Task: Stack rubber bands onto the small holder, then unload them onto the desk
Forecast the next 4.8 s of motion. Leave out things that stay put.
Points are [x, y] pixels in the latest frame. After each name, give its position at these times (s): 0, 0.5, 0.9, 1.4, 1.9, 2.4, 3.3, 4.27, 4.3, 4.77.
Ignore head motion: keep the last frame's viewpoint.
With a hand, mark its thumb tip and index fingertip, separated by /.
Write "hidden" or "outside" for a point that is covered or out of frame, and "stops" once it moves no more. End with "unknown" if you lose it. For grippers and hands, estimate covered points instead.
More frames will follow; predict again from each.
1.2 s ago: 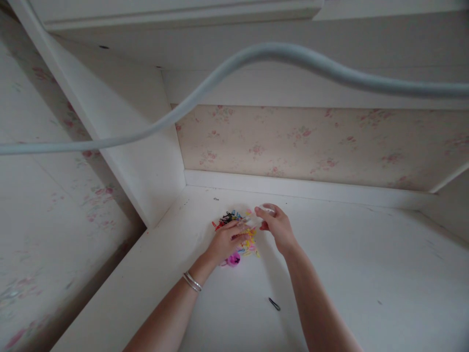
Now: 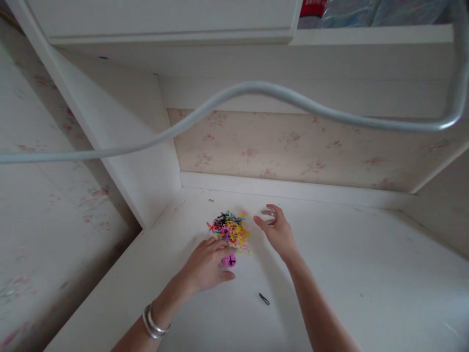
small clear plastic bottle: [262, 217] [278, 241] [277, 240] [276, 239] [264, 247] [260, 251] [272, 253] [257, 261] [255, 261] [253, 258]
pink bottle cap with loop: [229, 260] [228, 247] [228, 237] [227, 226] [226, 240] [226, 245] [230, 225] [231, 242] [231, 242] [235, 231]
left hand: [232, 277]/[237, 252] [231, 245]/[242, 244] [232, 229]/[238, 232] [232, 232]/[230, 219] [227, 247]/[228, 230] [222, 250]/[228, 233] [223, 223]/[229, 219] [232, 250]/[232, 232] [232, 251]/[232, 232] [239, 229]/[233, 214]
right hand: [256, 218]/[266, 207] [275, 244]/[284, 235] [276, 246]/[284, 236] [284, 241]/[285, 234] [275, 254]/[277, 240] [273, 260]/[275, 242] [278, 258]/[280, 240] [265, 259]/[257, 251] [266, 256]/[255, 252] [269, 250]/[253, 278]

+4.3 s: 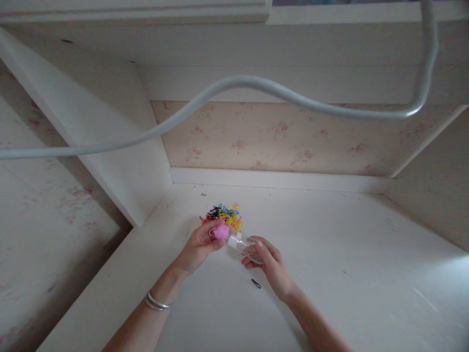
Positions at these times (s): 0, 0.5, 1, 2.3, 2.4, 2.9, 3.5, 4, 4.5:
small clear plastic bottle: [246, 248] [245, 246] [241, 249] [247, 256] [245, 256] [246, 265] [245, 265] [241, 286] [171, 203]
pink bottle cap with loop: [221, 232] [224, 221] [228, 220] [234, 234] [235, 235] [233, 234] [233, 237] [227, 253] [169, 195]
left hand: [223, 241]/[223, 223] [228, 219]/[224, 205] [224, 221]/[221, 214] unknown
right hand: [257, 243]/[247, 241] [260, 237]/[244, 265] [253, 242]/[243, 273] [250, 244]/[231, 254] [250, 245]/[232, 258] [246, 268]/[241, 259] [247, 263]/[236, 267] [242, 318]/[225, 301] [257, 291]/[254, 273]

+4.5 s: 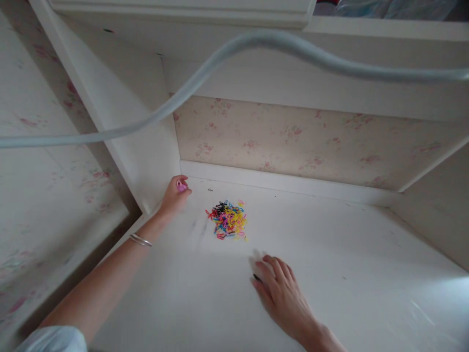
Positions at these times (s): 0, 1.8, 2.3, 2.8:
pile of colorful rubber bands: [227, 220] [224, 205] [225, 197] [224, 204]
left hand: [191, 190]/[187, 178] [195, 201]/[190, 196] unknown
right hand: [258, 286]/[256, 269] [224, 190]/[227, 184] [203, 202]/[208, 192] [214, 198]/[215, 200]

